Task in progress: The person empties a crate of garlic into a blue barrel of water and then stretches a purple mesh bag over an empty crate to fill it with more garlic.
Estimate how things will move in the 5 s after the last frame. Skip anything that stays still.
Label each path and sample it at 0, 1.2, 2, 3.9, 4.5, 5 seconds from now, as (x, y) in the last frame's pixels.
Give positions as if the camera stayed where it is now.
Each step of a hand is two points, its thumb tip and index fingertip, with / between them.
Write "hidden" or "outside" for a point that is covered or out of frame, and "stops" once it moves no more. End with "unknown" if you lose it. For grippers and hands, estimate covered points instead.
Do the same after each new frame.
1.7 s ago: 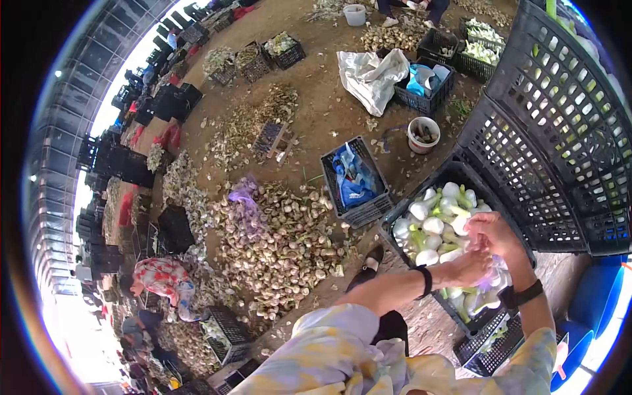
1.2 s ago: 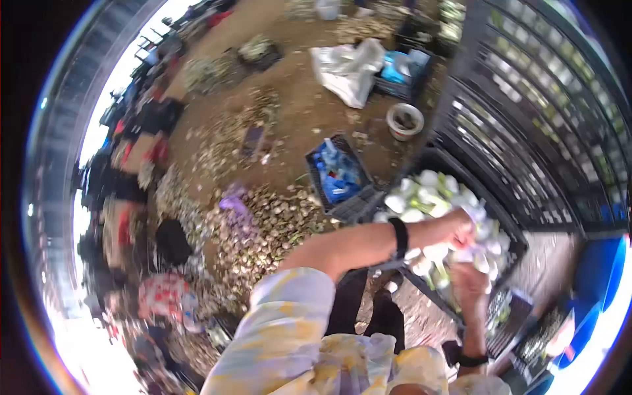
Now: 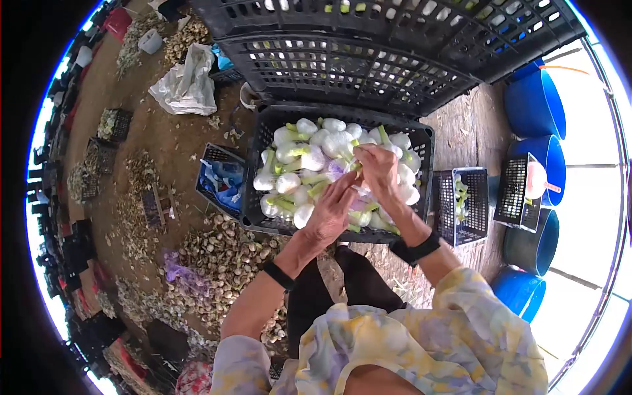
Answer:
purple mesh bag of garlic: (342, 173) (395, 158) (420, 164) hidden hidden hidden
left hand: (347, 204)/(359, 184) (382, 135)/(384, 131) (420, 139)/(427, 136) (548, 335)/(549, 330) outside outside
right hand: (359, 154)/(358, 157) (401, 163)/(403, 153) (427, 148)/(424, 146) outside outside outside

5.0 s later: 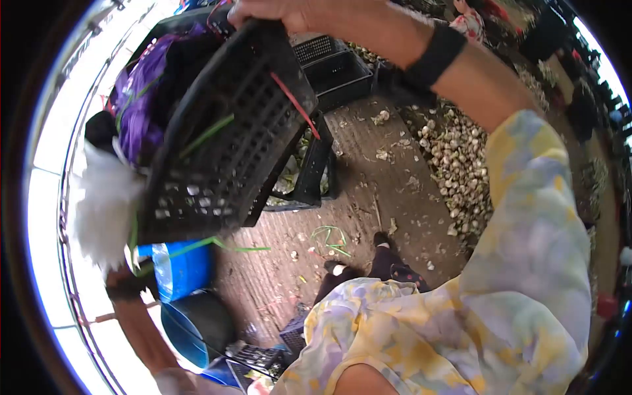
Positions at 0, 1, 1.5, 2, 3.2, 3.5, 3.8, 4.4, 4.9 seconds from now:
black plastic garlic crate: (265, 193) (265, 193) (265, 193) (265, 193) (163, 248) (164, 303) (174, 315) (158, 306) (164, 312)
black crate with purple bags and white labels: (212, 133) (458, 178) (420, 166) (367, 186) hidden hidden hidden hidden hidden
left hand: (104, 213)/(97, 185) (424, 183)/(414, 164) (273, 388)/(276, 389) (189, 273)/(192, 273) (173, 288)/(175, 287) (173, 334)/(174, 335) (171, 343)/(172, 345) (144, 319)/(143, 319) (140, 314)/(140, 315)
right hand: (248, 28)/(250, 28) (494, 211)/(498, 211) (436, 190)/(439, 189) (400, 137)/(405, 139) (137, 167)/(148, 168) (145, 244)/(151, 245) (168, 274)/(173, 276) (168, 283)/(171, 287) (181, 277)/(183, 281)

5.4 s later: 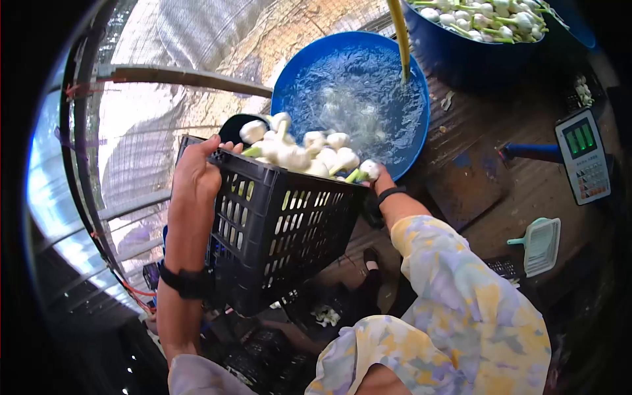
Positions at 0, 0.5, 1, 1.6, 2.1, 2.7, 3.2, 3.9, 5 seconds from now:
black plastic garlic crate: (276, 217) (284, 160) (291, 138) (291, 138) (272, 236) (295, 286) (401, 291) (482, 216) (489, 195)
left hand: (214, 141)/(219, 141) (266, 67)/(271, 53) (305, 44)/(307, 37) (312, 43)/(313, 43) (209, 248)/(209, 253) (254, 321)/(248, 318) (369, 342)/(364, 337) (328, 324)/(327, 319) (375, 338)/(373, 339)
right hand: (375, 159)/(366, 163) (367, 159)/(365, 163) (367, 159)/(365, 161) (366, 166)/(364, 164) (350, 187)/(350, 184) (350, 294)/(349, 295) (423, 306)/(420, 302) (483, 259)/(485, 255) (448, 384)/(449, 381)

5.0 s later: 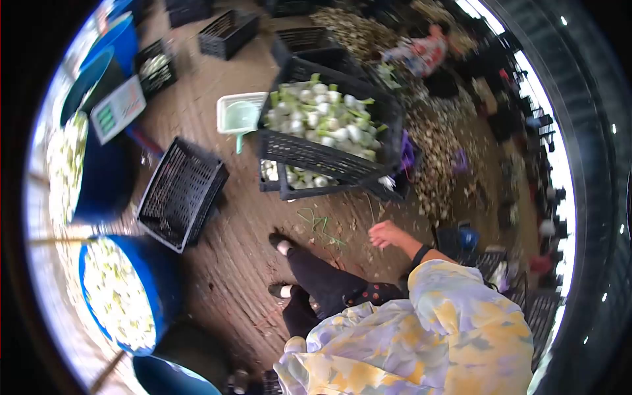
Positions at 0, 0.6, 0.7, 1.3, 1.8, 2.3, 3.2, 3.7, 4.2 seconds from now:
purple mesh bag: hidden hidden hidden (418, 156) (431, 164) (423, 165) (323, 362) outside outside
left hand: (285, 339)/(289, 340) (313, 286)/(309, 287) (327, 269)/(322, 270) (415, 175)/(413, 176) (430, 175)/(427, 177) (423, 190)/(421, 193) outside outside outside
right hand: (371, 234)/(369, 234) (422, 179)/(421, 180) (422, 170)/(420, 171) (415, 164)/(414, 166) (430, 185)/(430, 189) (419, 159)/(418, 164) (290, 334)/(279, 335) (354, 370)/(337, 383) outside

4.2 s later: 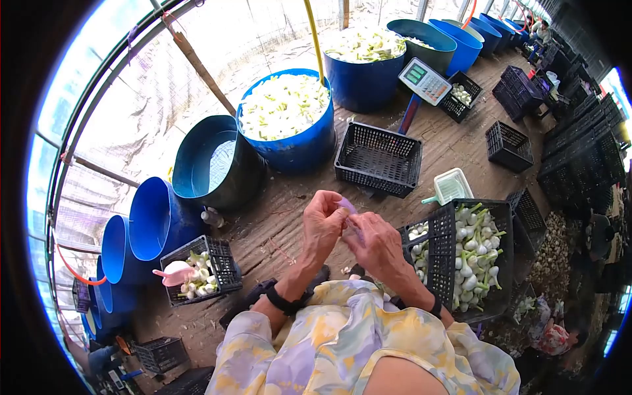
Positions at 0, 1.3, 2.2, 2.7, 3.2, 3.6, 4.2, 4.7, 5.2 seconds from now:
purple mesh bag: (350, 219) (388, 199) (413, 202) (439, 159) (387, 111) (416, 93) (443, 79) (457, 65) (416, 130)
left hand: (346, 209)/(342, 202) (380, 220)/(376, 225) (369, 175)/(362, 193) (402, 171)/(383, 147) (381, 117)/(375, 114) (389, 82)/(390, 80) (429, 68)/(430, 70) (428, 34)/(429, 38) (416, 107)/(412, 107)
right hand: (346, 240)/(353, 217) (395, 190)/(390, 194) (455, 189)/(451, 193) (424, 158)/(425, 170) (390, 107)/(383, 110) (441, 103)/(438, 100) (463, 89)/(458, 89) (490, 96)/(484, 92) (421, 157)/(419, 157)

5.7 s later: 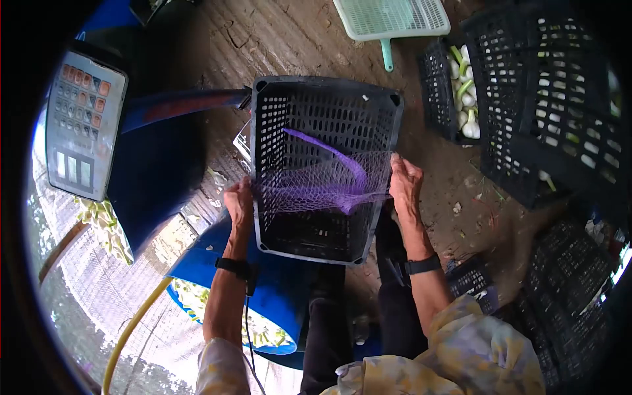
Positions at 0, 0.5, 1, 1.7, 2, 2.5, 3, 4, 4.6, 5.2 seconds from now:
black plastic garlic crate: (324, 170) (323, 169) (323, 169) (323, 169) (323, 169) (323, 169) (323, 169) (323, 169) (322, 173) (313, 158)
purple mesh bag: (326, 186) (335, 117) (343, 155) (322, 146) (318, 150) (318, 126) (320, 144) (340, 145) (323, 148) (310, 145)
left hand: (241, 176)/(246, 185) (206, 111)/(207, 118) (234, 164)/(234, 163) (205, 140)/(207, 152) (231, 124)/(239, 135) (237, 83)/(234, 93) (225, 146)/(224, 165) (244, 175)/(244, 187) (257, 209)/(259, 206) (227, 208)/(232, 214)
right hand: (396, 156)/(395, 170) (480, 119)/(472, 126) (436, 137)/(441, 139) (455, 128)/(444, 129) (434, 105)/(422, 108) (414, 89)/(412, 104) (406, 154)/(401, 167) (436, 160)/(426, 160) (362, 211)/(371, 210) (401, 198)/(397, 199)

